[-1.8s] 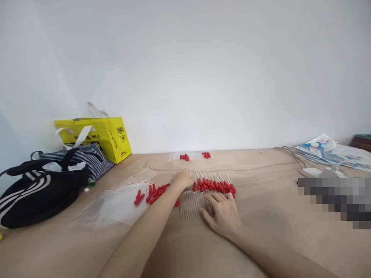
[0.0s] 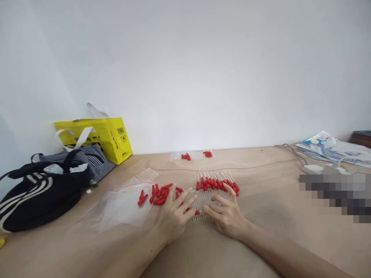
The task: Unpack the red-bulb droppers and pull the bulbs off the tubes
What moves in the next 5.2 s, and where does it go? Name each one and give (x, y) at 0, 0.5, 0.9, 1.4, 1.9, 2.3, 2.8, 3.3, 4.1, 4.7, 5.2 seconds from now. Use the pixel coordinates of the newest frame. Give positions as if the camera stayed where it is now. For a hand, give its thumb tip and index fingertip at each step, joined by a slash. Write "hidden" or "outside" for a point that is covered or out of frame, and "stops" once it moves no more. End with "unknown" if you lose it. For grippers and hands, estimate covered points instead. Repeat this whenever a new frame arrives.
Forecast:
clear dropper tube: (202, 212) (218, 193) (216, 203) hidden hidden hidden hidden hidden hidden hidden hidden
red rubber bulb: hidden hidden hidden (198, 186) (203, 187) (206, 187) (192, 196) (196, 208) (202, 208) (201, 211) hidden
clear dropper tube: hidden hidden hidden hidden hidden hidden (205, 187) (207, 208) (206, 208) (206, 211) (215, 197)
left hand: (189, 211)/(194, 214) (163, 192)/(168, 191) (155, 192)/(150, 194) (176, 200)/(173, 202) (208, 180)/(209, 177) (210, 177)/(209, 179) (187, 199)/(191, 196) (189, 212)/(195, 213) (198, 210)/(204, 207) (194, 211)/(200, 215) (177, 197)/(178, 197)
right hand: (213, 209)/(205, 212) (225, 196)/(217, 195) (225, 199)/(214, 194) (214, 205)/(212, 199) (215, 214)/(213, 196) (218, 215)/(215, 204) (218, 200)/(214, 188) (212, 208)/(208, 200) (213, 207)/(205, 207) (216, 209)/(209, 211) (223, 199)/(215, 196)

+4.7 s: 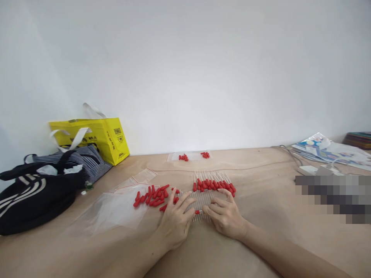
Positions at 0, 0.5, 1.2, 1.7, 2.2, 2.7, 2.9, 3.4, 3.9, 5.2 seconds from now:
clear dropper tube: (202, 212) (211, 198) hidden hidden hidden hidden hidden hidden hidden hidden
red rubber bulb: hidden hidden hidden hidden (184, 204) (196, 208) (197, 209) (196, 215) (195, 216) (149, 194)
clear dropper tube: hidden hidden hidden hidden (197, 197) (202, 208) (202, 210) (201, 214) (201, 215) (221, 202)
left hand: (191, 213)/(196, 217) (173, 198)/(175, 198) (196, 186)/(194, 187) (200, 179)/(197, 175) (183, 205)/(185, 204) (193, 210)/(197, 207) (194, 210)/(198, 209) (190, 213)/(193, 217) (185, 216)/(192, 219) (159, 188)/(154, 190)
right hand: (212, 210)/(205, 213) (219, 200)/(212, 197) (222, 199)/(219, 202) (219, 194)/(216, 196) (211, 204)/(205, 190) (209, 208)/(201, 206) (209, 208)/(200, 207) (209, 212)/(205, 215) (208, 213)/(206, 216) (224, 192)/(224, 197)

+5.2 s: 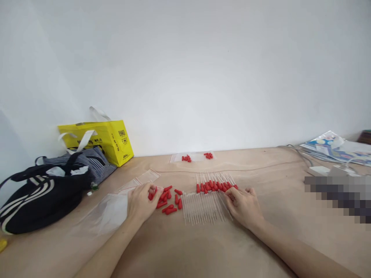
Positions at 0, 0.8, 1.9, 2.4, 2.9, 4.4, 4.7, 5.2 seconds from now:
red rubber bulb: hidden hidden (194, 209) (197, 214) (197, 217) (153, 196) hidden hidden
clear dropper tube: hidden hidden (200, 209) (202, 214) (203, 216) (227, 204) hidden hidden
left hand: (162, 189)/(156, 191) (199, 181)/(195, 186) (193, 211)/(197, 207) (192, 216)/(193, 218) (191, 218)/(192, 221) (162, 189)/(156, 194) (195, 185)/(194, 191) (207, 182)/(203, 187)
right hand: (228, 193)/(228, 199) (226, 205)/(222, 204) (208, 208)/(200, 208) (211, 212)/(205, 215) (211, 214)/(207, 218) (231, 196)/(228, 200) (230, 201)/(224, 202) (226, 204)/(220, 196)

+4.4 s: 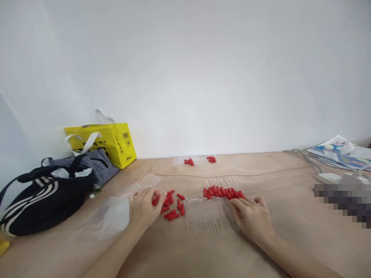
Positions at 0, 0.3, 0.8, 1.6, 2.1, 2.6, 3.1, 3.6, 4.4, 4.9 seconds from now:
red rubber bulb: hidden hidden hidden (195, 221) (197, 224) (198, 228) (177, 208) (167, 201) hidden hidden
clear dropper tube: hidden hidden hidden (203, 219) (204, 224) (204, 228) (215, 211) (219, 213) hidden hidden
left hand: (164, 193)/(158, 199) (199, 190)/(198, 196) (211, 187)/(206, 192) (193, 221)/(192, 223) (199, 224)/(200, 220) (198, 227)/(197, 226) (176, 207)/(180, 204) (178, 200)/(170, 203) (210, 188)/(203, 190) (187, 206)/(186, 209)
right hand: (236, 203)/(232, 207) (234, 208)/(229, 208) (231, 211)/(224, 202) (211, 216)/(204, 215) (211, 221)/(202, 221) (213, 226)/(208, 227) (225, 212)/(220, 211) (222, 204)/(218, 205) (214, 212)/(215, 209) (215, 210)/(210, 196)

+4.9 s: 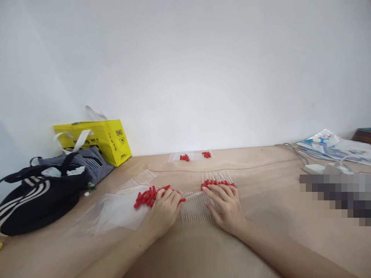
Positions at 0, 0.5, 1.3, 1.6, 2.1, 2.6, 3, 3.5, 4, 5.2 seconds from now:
red rubber bulb: (182, 200) (192, 209) (193, 214) (194, 215) (190, 213) (145, 196) (147, 196) hidden hidden hidden
clear dropper tube: (195, 196) (198, 209) (199, 214) (200, 215) (199, 213) (219, 198) hidden hidden hidden hidden
left hand: (182, 200)/(181, 203) (191, 209)/(193, 207) (183, 215)/(188, 217) (184, 216)/(188, 216) (177, 212)/(182, 212) (150, 192)/(152, 188) (156, 195)/(151, 198) (187, 193)/(187, 193) (203, 186)/(199, 183) (190, 214)/(195, 218)
right hand: (208, 202)/(203, 190) (204, 209)/(196, 209) (205, 213)/(203, 216) (206, 214)/(204, 217) (213, 212)/(213, 219) (224, 195)/(218, 193) (221, 197)/(214, 194) (218, 201)/(213, 195) (224, 194)/(220, 195) (209, 214)/(202, 215)

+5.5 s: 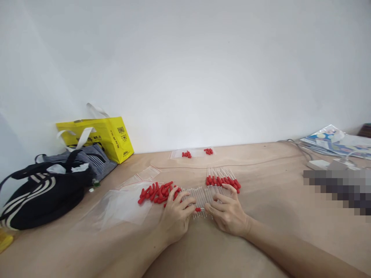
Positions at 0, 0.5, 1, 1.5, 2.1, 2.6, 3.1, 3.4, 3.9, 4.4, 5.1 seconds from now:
red rubber bulb: (198, 209) (179, 195) (147, 189) hidden hidden hidden hidden hidden hidden hidden hidden
clear dropper tube: (204, 209) (219, 190) (227, 198) hidden hidden hidden hidden hidden hidden hidden hidden
red rubber bulb: hidden hidden hidden hidden hidden (192, 206) (195, 209) (196, 210) (163, 188) (153, 194) hidden
clear dropper tube: hidden hidden hidden hidden (207, 168) (200, 203) (201, 208) (202, 209) (219, 191) hidden hidden
left hand: (191, 209)/(197, 214) (177, 195)/(181, 194) (156, 188)/(151, 187) (188, 189)/(187, 189) (206, 174)/(203, 180) (190, 207)/(189, 211) (196, 209)/(198, 208) (192, 209)/(195, 211) (170, 191)/(175, 185) (163, 192)/(161, 188) (184, 167)/(183, 164)
right hand: (213, 209)/(207, 211) (228, 194)/(220, 191) (231, 191)/(227, 192) (231, 195)/(226, 195) (229, 188)/(226, 191) (207, 203)/(199, 198) (210, 206)/(203, 208) (213, 206)/(206, 208) (222, 191)/(215, 188) (215, 196)/(213, 197) (213, 199)/(213, 201)

